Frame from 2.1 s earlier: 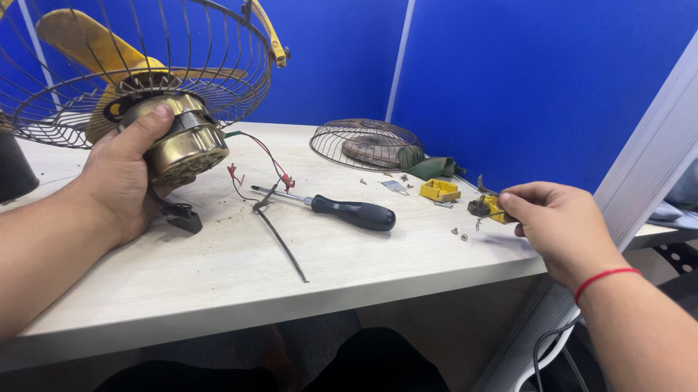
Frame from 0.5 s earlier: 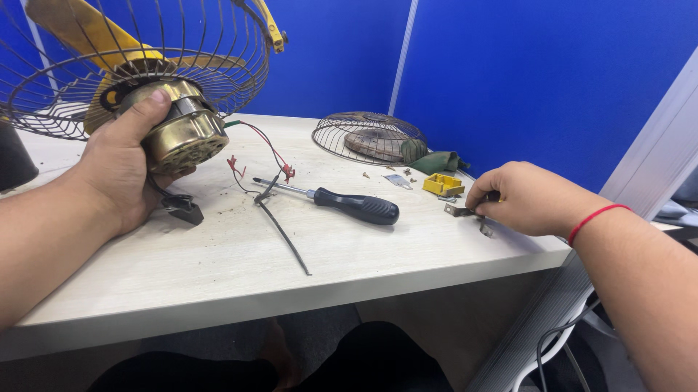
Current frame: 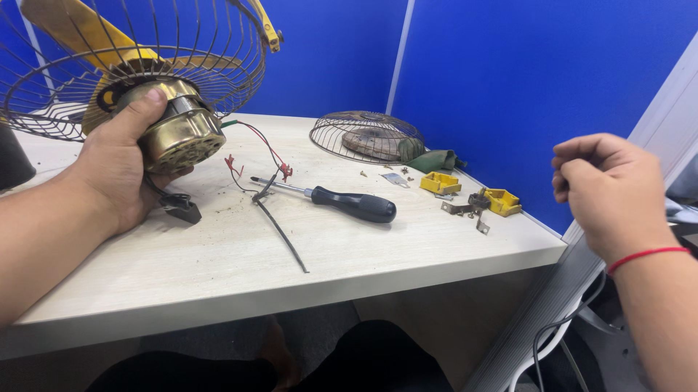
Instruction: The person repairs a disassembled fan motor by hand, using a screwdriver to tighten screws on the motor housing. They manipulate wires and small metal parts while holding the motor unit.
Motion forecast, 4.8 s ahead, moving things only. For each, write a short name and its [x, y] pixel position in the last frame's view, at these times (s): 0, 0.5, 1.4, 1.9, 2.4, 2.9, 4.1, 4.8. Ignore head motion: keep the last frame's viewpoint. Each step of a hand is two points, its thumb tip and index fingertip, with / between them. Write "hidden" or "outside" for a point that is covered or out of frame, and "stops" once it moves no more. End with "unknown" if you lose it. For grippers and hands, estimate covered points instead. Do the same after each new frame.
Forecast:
fan with brass motor, yellow blades and wire cage: [164, 87] [167, 85] [163, 84] [161, 84] [149, 80] [132, 71] [149, 69] [155, 77]
left hand: [156, 92]/[176, 99] [149, 89]/[169, 96] [155, 90]/[176, 97] [154, 90]/[176, 100] [131, 80]/[170, 92] [85, 61]/[166, 77] [74, 39]/[181, 67] [79, 51]/[187, 76]
right hand: [567, 165]/[552, 156] [524, 198]/[507, 186] [514, 204]/[496, 192] [510, 204]/[501, 192] [524, 201]/[512, 191] [408, 142]/[415, 114] [299, 164]/[303, 147] [339, 213]/[347, 191]

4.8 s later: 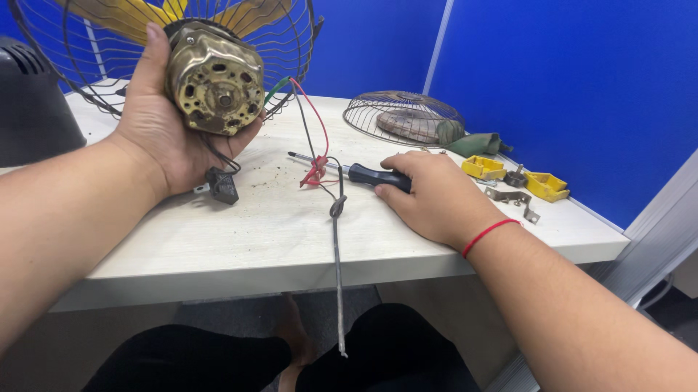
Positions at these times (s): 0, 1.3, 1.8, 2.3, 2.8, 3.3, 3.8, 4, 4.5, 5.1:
fan with brass motor, yellow blades and wire cage: [205, 49] [198, 62] [195, 59] [199, 58] [213, 54] [211, 53] [213, 67] stops
black-handled screwdriver: [365, 175] [328, 153] [322, 156] [323, 155] [321, 148] [316, 138] [314, 144] [320, 148] [323, 141] [321, 146]
left hand: [139, 21]/[233, 49] [213, 67]/[222, 78] [208, 63]/[219, 75] [208, 64]/[222, 77] [199, 40]/[231, 55] [197, 35]/[213, 54] [209, 51]/[220, 64] [211, 56]/[219, 68] [209, 59]/[221, 70] [208, 63]/[220, 72]
right hand: [377, 189]/[384, 168] [355, 176]/[343, 168] [348, 182]/[336, 171] [346, 183]/[336, 171] [337, 192]/[334, 166] [330, 175]/[325, 148] [354, 160]/[336, 154] [371, 141]/[344, 174] [358, 142]/[348, 158] [355, 152]/[348, 188]

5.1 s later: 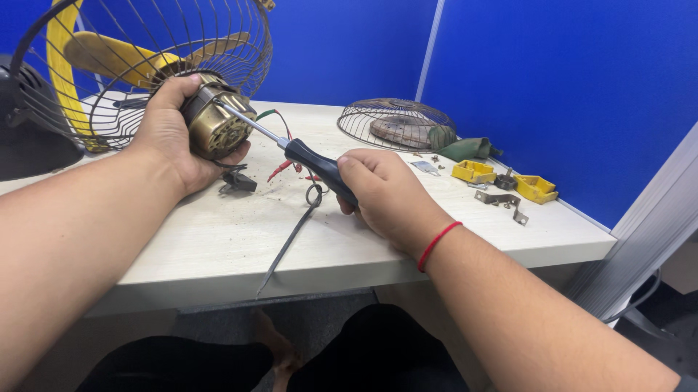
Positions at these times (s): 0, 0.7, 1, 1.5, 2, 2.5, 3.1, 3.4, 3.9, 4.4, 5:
fan with brass motor, yellow blades and wire cage: [205, 83] [201, 77] [197, 71] [204, 75] [206, 79] [202, 78] [203, 77] [203, 78] stops
black-handled screwdriver: [306, 157] [313, 150] [310, 151] [313, 147] [318, 150] [312, 150] [313, 153] [311, 154] [317, 149] [319, 150] [315, 155]
right hand: [340, 162]/[335, 196] [329, 189]/[339, 162] [364, 150]/[337, 174] [332, 176]/[341, 154] [340, 193]/[344, 139] [344, 155]/[337, 151] [348, 150]/[340, 152] [330, 157]/[335, 169] [337, 182]/[345, 154] [349, 191]/[355, 159] [328, 168]/[339, 171]

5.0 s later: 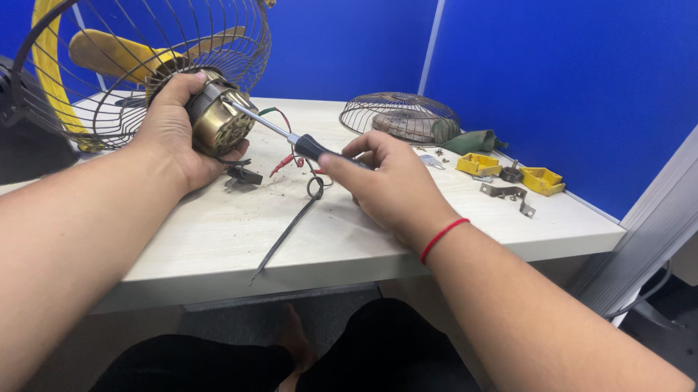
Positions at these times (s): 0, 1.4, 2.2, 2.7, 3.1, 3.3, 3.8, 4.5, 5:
black-handled screwdriver: [313, 149] [318, 158] [322, 151] [356, 165] [363, 168] [366, 170] [375, 173] stops
left hand: [202, 73]/[209, 83] [204, 75]/[213, 84] [202, 76]/[211, 85] [204, 75]/[214, 87] [214, 77]/[221, 86] [218, 77]/[219, 90] [226, 76]/[221, 87] [229, 76]/[220, 88] [234, 75]/[227, 89]
right hand: [327, 162]/[339, 165] [334, 188]/[340, 159] [347, 169]/[341, 164] [373, 181]/[377, 161] [250, 106]/[253, 105] [238, 107]/[247, 112] [244, 111]/[256, 111] [247, 104]/[253, 108] [252, 108]/[260, 105]

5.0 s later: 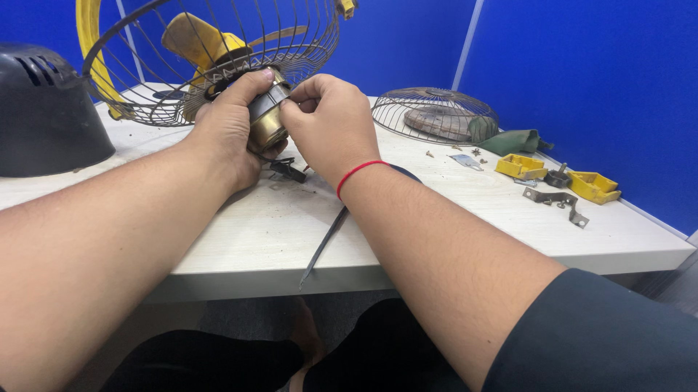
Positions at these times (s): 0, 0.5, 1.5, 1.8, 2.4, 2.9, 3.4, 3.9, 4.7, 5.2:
fan with brass motor, yellow blades and wire cage: [244, 65] [250, 64] [258, 85] [262, 87] [257, 90] [245, 67] [241, 66] [245, 76] [248, 70] [246, 67]
left hand: [267, 71]/[259, 85] [256, 70]/[268, 80] [259, 100]/[262, 103] [266, 109]/[252, 119] [273, 116]/[242, 133] [296, 162]/[273, 88] [289, 143]/[279, 80] [283, 140]/[280, 91] [290, 132]/[283, 87] [284, 134]/[282, 87]
right hand: [284, 104]/[291, 101] [293, 99]/[296, 105] [312, 113]/[314, 119] [314, 113]/[317, 122] [311, 113]/[313, 121] [304, 110]/[307, 117] [299, 113]/[303, 120] [299, 119]/[303, 122] [301, 121]/[303, 124] [295, 117]/[300, 122]

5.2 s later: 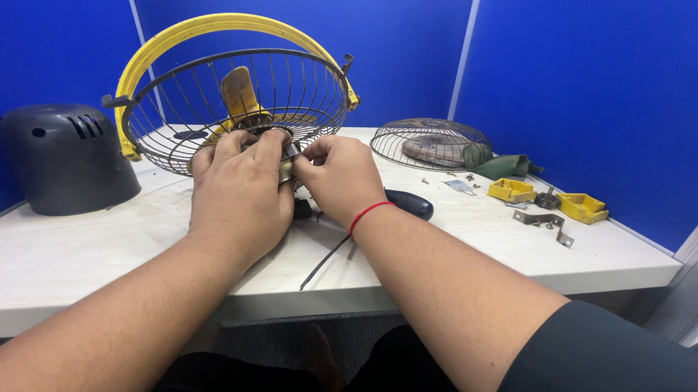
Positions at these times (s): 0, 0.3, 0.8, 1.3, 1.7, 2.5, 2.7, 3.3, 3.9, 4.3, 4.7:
left hand: [287, 178]/[284, 139] [284, 182]/[283, 134] [286, 195]/[281, 132] [291, 186]/[278, 134] [285, 183]/[293, 134] [289, 186]/[288, 136] [293, 184]/[290, 133] [293, 186]/[290, 135] stops

